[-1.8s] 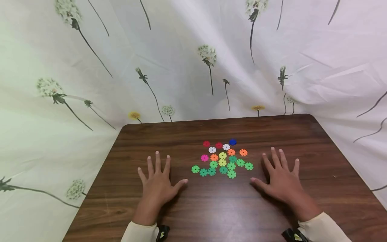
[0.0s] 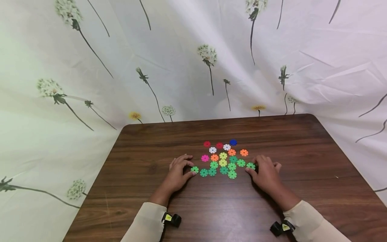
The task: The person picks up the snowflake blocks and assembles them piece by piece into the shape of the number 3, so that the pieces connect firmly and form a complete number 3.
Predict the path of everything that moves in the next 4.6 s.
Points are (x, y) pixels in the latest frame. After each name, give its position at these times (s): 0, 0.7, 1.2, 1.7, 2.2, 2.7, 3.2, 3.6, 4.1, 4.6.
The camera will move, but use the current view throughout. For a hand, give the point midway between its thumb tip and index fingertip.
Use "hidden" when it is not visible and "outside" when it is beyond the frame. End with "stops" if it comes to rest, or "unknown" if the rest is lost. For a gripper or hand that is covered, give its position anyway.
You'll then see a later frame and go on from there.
light green snowflake block: (195, 170) (194, 170) (194, 165) (201, 162) (209, 159) (216, 160) stops
light green snowflake block: (250, 166) (250, 166) (248, 163) (238, 162) (229, 160) (226, 160) stops
left hand: (187, 170) (186, 169) (185, 164) (192, 162) (200, 159) (207, 160) (208, 161) (209, 162) (210, 164) (211, 160)
right hand: (241, 167) (241, 166) (238, 164) (227, 162) (219, 159) (216, 160) (216, 162) stops

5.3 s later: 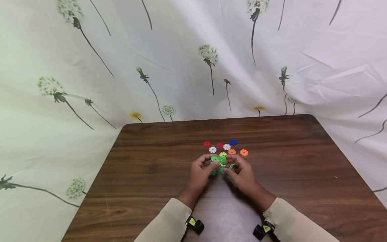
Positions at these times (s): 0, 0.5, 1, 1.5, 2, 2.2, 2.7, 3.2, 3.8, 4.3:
light green snowflake block: (223, 160) (218, 159) (216, 159) (216, 159) (216, 159) (216, 159) (217, 160) (215, 161) (213, 164) (214, 165)
light green snowflake block: (232, 175) (232, 175) (232, 175) (232, 173) (232, 173) (233, 172) (230, 169) (230, 162) (224, 158) (222, 160)
right hand: (216, 163) (220, 166) (221, 172) (223, 174) (224, 174) (224, 174) (221, 174) (221, 164) (217, 161) (216, 162)

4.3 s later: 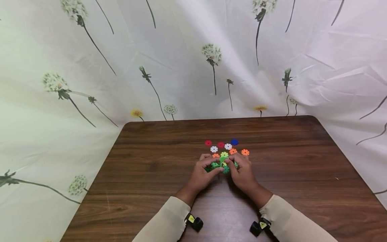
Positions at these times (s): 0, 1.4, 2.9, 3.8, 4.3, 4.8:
left hand: (215, 164) (216, 163) (216, 163) (216, 162) (212, 158) (206, 156)

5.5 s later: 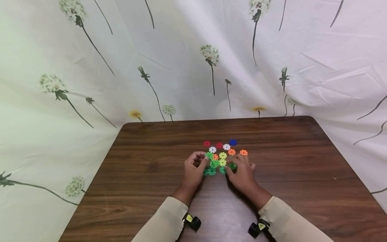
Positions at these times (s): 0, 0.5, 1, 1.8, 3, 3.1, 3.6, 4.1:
light green snowflake block: (212, 160) (212, 160) (211, 160) (212, 160) (214, 161) (214, 161) (215, 163) (218, 164)
light green snowflake block: (215, 164) (215, 164) (214, 164) (215, 163) (215, 164) (215, 165) (217, 166) (222, 168)
light green snowflake block: (209, 156) (209, 156) (209, 156) (210, 156) (211, 157) (212, 158) (214, 159) (216, 161)
light green snowflake block: (232, 166) (232, 166) (232, 166) (233, 165) (227, 157) (226, 157) stops
left hand: (200, 156) (199, 156) (200, 156) (200, 156) (202, 157) (203, 157) (205, 159) (207, 160)
right hand: (218, 167) (220, 164) (221, 164) (223, 165) (219, 156) stops

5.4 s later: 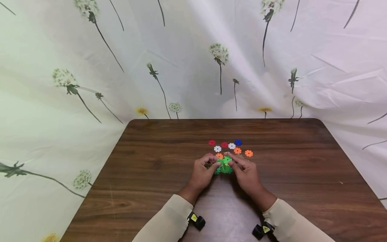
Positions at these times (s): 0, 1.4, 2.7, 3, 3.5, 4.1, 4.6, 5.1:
light green snowflake block: (227, 159) (229, 157) (229, 159) (229, 159) (239, 152) (230, 155) (229, 157) (228, 161)
right hand: (219, 158) (222, 156) (221, 159) (221, 158) (228, 153) (223, 156) (221, 159) (220, 161)

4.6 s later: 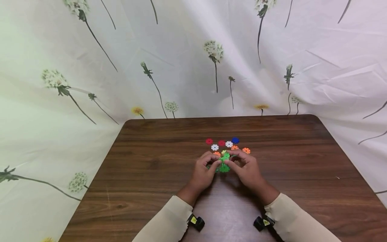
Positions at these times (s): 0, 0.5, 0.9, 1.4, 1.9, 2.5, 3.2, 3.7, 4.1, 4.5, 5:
light green snowflake block: (223, 164) (222, 166) (223, 167) (220, 163) (218, 161) (212, 156) (214, 157) (215, 158) (217, 161) (218, 162) (220, 163)
light green snowflake block: (224, 168) (223, 171) (223, 172) (216, 162) (215, 162) (210, 158) (211, 159) (212, 160) (213, 162) (215, 164) (216, 165)
light green snowflake block: (221, 160) (221, 162) (222, 163) (222, 161) (221, 160) (214, 155) (216, 157) (217, 158) (218, 160) (220, 161) (222, 163)
light green snowflake block: (226, 156) (225, 160) (225, 159) (225, 159) (222, 158) (214, 153) (216, 154) (218, 156) (220, 158) (222, 159) (224, 161)
dark green snowflake block: hidden hidden hidden (226, 169) (226, 169) (226, 169) (227, 168) (227, 161) (228, 158) (229, 154) (226, 158)
left hand: (214, 160) (214, 162) (214, 160) (217, 159) (215, 158) (208, 153) (209, 154) (211, 156) (213, 158) (214, 159) (217, 162)
right hand: (218, 158) (217, 160) (219, 156) (217, 158) (219, 156) (219, 164) (218, 168) (219, 159) (222, 158) (222, 156) (221, 159)

